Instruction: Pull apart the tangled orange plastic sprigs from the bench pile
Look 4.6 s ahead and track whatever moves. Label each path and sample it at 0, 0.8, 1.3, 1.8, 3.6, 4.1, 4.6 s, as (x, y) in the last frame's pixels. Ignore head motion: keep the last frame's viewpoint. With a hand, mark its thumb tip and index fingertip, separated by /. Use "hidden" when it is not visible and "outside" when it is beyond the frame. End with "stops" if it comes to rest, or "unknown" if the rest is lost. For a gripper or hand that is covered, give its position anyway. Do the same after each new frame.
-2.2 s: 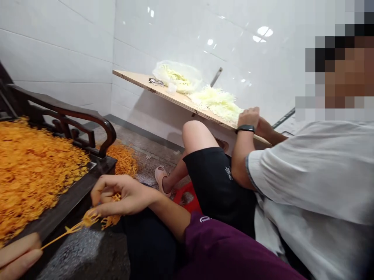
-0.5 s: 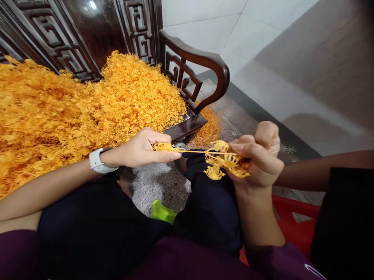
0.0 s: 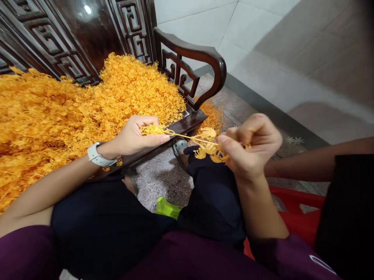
orange plastic sprig cluster: (209, 145) (182, 135) (181, 137) (162, 186) (181, 148) (196, 147) (176, 180)
left hand: (169, 137)/(149, 136) (177, 149)/(178, 126) (173, 123)/(169, 124) (157, 132)/(155, 131) unknown
right hand: (217, 137)/(243, 143) (185, 140)/(185, 142) (181, 145)/(187, 151) (177, 178)/(179, 190) (179, 147)/(184, 145) (181, 141)/(188, 140) (168, 181)/(170, 176)

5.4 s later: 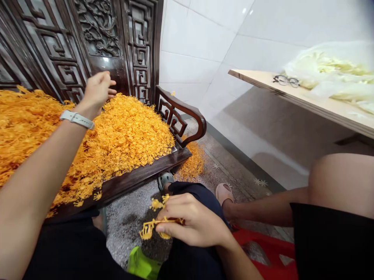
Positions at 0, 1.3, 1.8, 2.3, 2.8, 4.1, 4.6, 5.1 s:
orange plastic sprig cluster: (157, 222) (172, 196) (174, 208) (189, 176) (185, 173) (193, 172) (189, 176) (184, 219)
right hand: (159, 233)/(159, 230) (163, 197)/(161, 198) (167, 210)/(167, 207) (191, 165)/(191, 166) (187, 173)/(188, 178) (198, 164)/(200, 165) (190, 169)/(188, 157) (176, 213)/(175, 208)

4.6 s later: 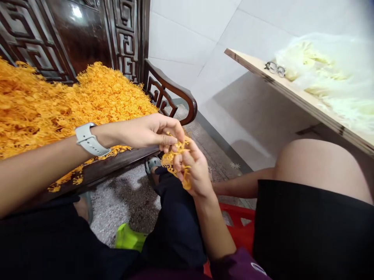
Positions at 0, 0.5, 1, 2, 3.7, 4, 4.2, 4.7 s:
orange plastic sprig cluster: (178, 157) (171, 198) (166, 183) (175, 158) hidden (176, 162) (180, 157) (168, 164)
left hand: (183, 144)/(182, 143) (161, 93)/(156, 100) (122, 135)/(128, 132) (179, 155)/(174, 152) (130, 116)/(121, 104) (176, 142)/(169, 144) unknown
right hand: (180, 150)/(177, 138) (163, 192)/(163, 188) (161, 186)/(165, 181) (173, 154)/(170, 153) (163, 155)/(161, 153) (166, 158)/(161, 159) (176, 161)/(168, 168) (165, 174)/(165, 163)

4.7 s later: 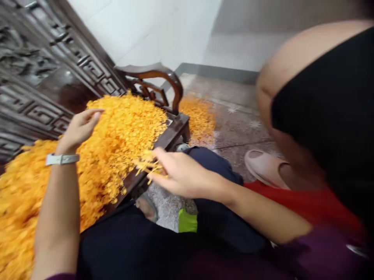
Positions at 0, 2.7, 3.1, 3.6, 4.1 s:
orange plastic sprig cluster: (149, 165) (162, 144) (162, 147) (177, 134) (158, 146)
left hand: (110, 119)/(113, 118) (143, 146)/(139, 152) (154, 162)/(149, 165) (129, 154)/(130, 147) (152, 143)/(148, 148)
right hand: (146, 177)/(148, 165) (157, 135)/(161, 139) (153, 142)/(164, 145) (170, 122)/(174, 126) (151, 137)/(151, 135)

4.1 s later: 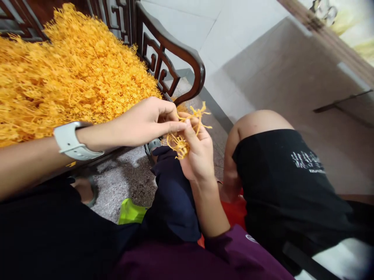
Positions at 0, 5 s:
right hand: (187, 118)/(180, 114) (102, 91)/(85, 126)

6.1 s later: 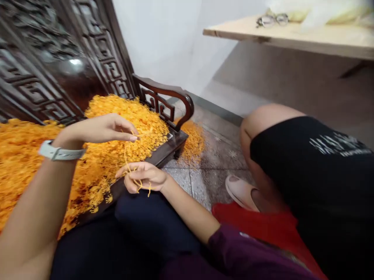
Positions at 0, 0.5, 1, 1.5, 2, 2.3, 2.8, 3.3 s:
orange plastic sprig: hidden hidden hidden hidden (72, 199) (78, 193) (80, 192) (84, 194)
right hand: (135, 176)/(118, 176) (202, 146)/(194, 148) (175, 164)/(176, 167) (120, 174)/(120, 169) (111, 180)/(103, 169) (108, 176)/(106, 172) (114, 168)/(115, 170) (109, 173)/(121, 168)

